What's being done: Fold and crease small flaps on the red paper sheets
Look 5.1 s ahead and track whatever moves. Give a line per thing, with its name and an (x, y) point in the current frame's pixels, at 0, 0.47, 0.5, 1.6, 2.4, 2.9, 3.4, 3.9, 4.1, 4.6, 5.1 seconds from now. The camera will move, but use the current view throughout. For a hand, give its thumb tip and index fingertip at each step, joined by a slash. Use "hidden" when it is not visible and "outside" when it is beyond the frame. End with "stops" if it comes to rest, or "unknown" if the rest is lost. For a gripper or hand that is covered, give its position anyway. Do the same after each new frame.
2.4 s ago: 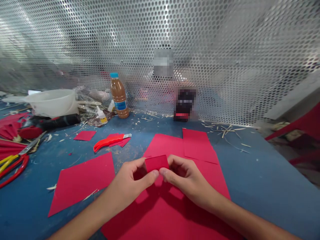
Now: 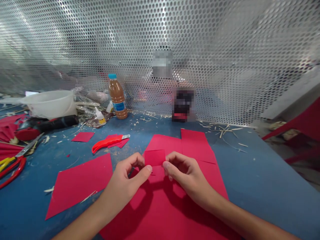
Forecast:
small red paper piece: (155, 158) (152, 164) (152, 164) (158, 164) (161, 167) (155, 167) (157, 175) (156, 177) (156, 177) (155, 173) (157, 180)
left hand: (152, 165)/(144, 174) (156, 167)/(153, 174) (156, 167)/(151, 176) (155, 170)/(145, 180) (150, 179)/(159, 160) (155, 165)/(161, 169) (152, 172)/(153, 177) (153, 174)/(153, 180) (153, 173)/(153, 178) (152, 170)/(151, 175) (155, 178)/(155, 181)
right hand: (162, 162)/(166, 171) (158, 169)/(165, 179) (158, 168)/(165, 178) (161, 171)/(171, 177) (160, 164)/(169, 176) (159, 170)/(166, 178) (160, 171)/(160, 174) (159, 174)/(160, 180) (159, 173)/(159, 179) (169, 150)/(169, 147) (190, 109)/(197, 110)

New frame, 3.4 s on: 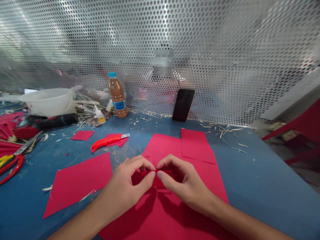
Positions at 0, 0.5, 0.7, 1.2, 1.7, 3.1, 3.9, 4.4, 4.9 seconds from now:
small red paper piece: (156, 175) (156, 177) (155, 176) (154, 172) (157, 180) (153, 162) (153, 164) (155, 166) (156, 170)
left hand: (152, 171)/(152, 176) (152, 174)/(152, 180) (152, 172)/(153, 178) (151, 169)/(150, 174) (154, 178)/(154, 180) (153, 164)/(150, 168) (153, 165)/(151, 168) (155, 166)/(151, 171) (153, 172)/(152, 177)
right hand: (159, 171)/(159, 174) (158, 173)/(159, 180) (158, 173)/(158, 178) (169, 149)/(168, 147) (190, 108)/(197, 109) (152, 166)/(161, 174) (155, 167)/(158, 173) (157, 167)/(160, 174) (157, 171)/(159, 176)

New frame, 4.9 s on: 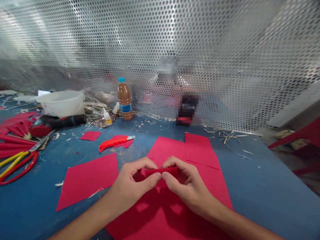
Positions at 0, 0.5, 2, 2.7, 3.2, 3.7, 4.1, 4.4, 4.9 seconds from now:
small red paper piece: (161, 171) (161, 172) (157, 167) (159, 169) (158, 166) (157, 165) (159, 163) (147, 158) (160, 165)
left hand: (159, 173)/(157, 179) (159, 174)/(158, 178) (157, 170)/(154, 175) (160, 172)/(158, 175) (161, 171)/(160, 171) (160, 170)/(161, 171) (158, 167)/(157, 168) (155, 162)/(152, 164) (154, 164)/(147, 179)
right hand: (163, 172)/(164, 177) (163, 172)/(164, 177) (158, 172)/(160, 177) (162, 172)/(165, 178) (159, 171)/(158, 174) (162, 169)/(161, 174) (160, 170)/(163, 175) (162, 166)/(164, 173) (165, 156)/(168, 172)

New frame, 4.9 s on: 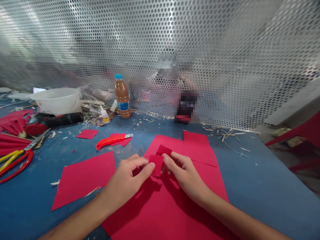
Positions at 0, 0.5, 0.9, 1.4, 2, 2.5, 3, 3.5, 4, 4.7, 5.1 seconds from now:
small red paper piece: (158, 163) (156, 163) (149, 161) (145, 162) (146, 166) (146, 166) (147, 166) (149, 166) (148, 169) (151, 171) (152, 169)
left hand: (152, 162)/(144, 177) (154, 167)/(151, 167) (148, 166)/(143, 166) (145, 165)/(150, 148) (151, 171)/(151, 161) (150, 172)/(151, 163) (150, 171)/(150, 165) (153, 177)/(150, 164) (151, 176)/(149, 166) (153, 177)/(152, 170) (155, 184)/(154, 155)
right hand: (163, 154)/(166, 170) (157, 164)/(160, 178) (165, 166)/(161, 160) (162, 170)/(154, 164) (164, 169)/(156, 164) (163, 169)/(156, 163) (163, 170)/(155, 163) (164, 170)/(155, 163) (166, 171)/(157, 158) (155, 174)/(157, 157) (164, 168)/(161, 153)

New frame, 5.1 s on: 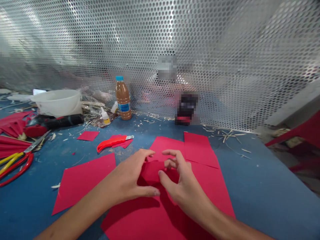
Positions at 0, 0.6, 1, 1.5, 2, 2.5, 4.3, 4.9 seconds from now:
small red paper piece: (154, 171) (156, 170) (158, 170) (161, 172) (162, 173) (140, 158) (124, 143) (124, 143)
orange-red utility knife: (114, 141) (114, 141) (114, 141) (114, 141) (114, 141) (114, 141) (116, 139) (122, 137)
left hand: (157, 186)/(155, 157) (158, 162)/(158, 165) (156, 159)/(156, 163) (159, 164)/(157, 165) (156, 173)/(160, 174) (141, 158)/(145, 155) (116, 142)/(115, 139) (126, 143)/(128, 135)
right hand: (165, 170)/(163, 155) (166, 172)/(161, 160) (165, 171)/(162, 157) (165, 178)/(158, 163) (169, 177)/(163, 168) (170, 171)/(167, 164) unknown

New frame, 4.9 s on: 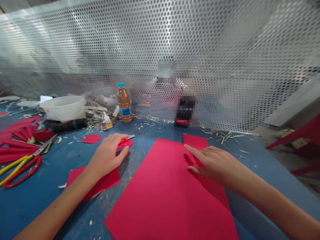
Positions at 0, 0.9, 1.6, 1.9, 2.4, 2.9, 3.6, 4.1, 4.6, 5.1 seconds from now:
rectangular red paper sheet: (197, 144) (200, 148) (176, 155) (169, 153) (169, 152) (170, 159) (176, 165) (179, 167) stops
left hand: (128, 146)/(129, 139) (147, 166)/(152, 165) (161, 160)/(160, 153) (157, 156)/(156, 152) (151, 154)/(147, 154) (164, 163)/(159, 163) (165, 172)/(160, 184) (165, 172)/(161, 185) (165, 171)/(161, 185) (163, 170)/(162, 182)
right hand: (191, 165)/(186, 148) (194, 153)/(193, 138) (192, 149)/(176, 145) (182, 154)/(175, 144) (186, 152)/(185, 148) (177, 164)/(168, 154) (172, 167)/(171, 171) stops

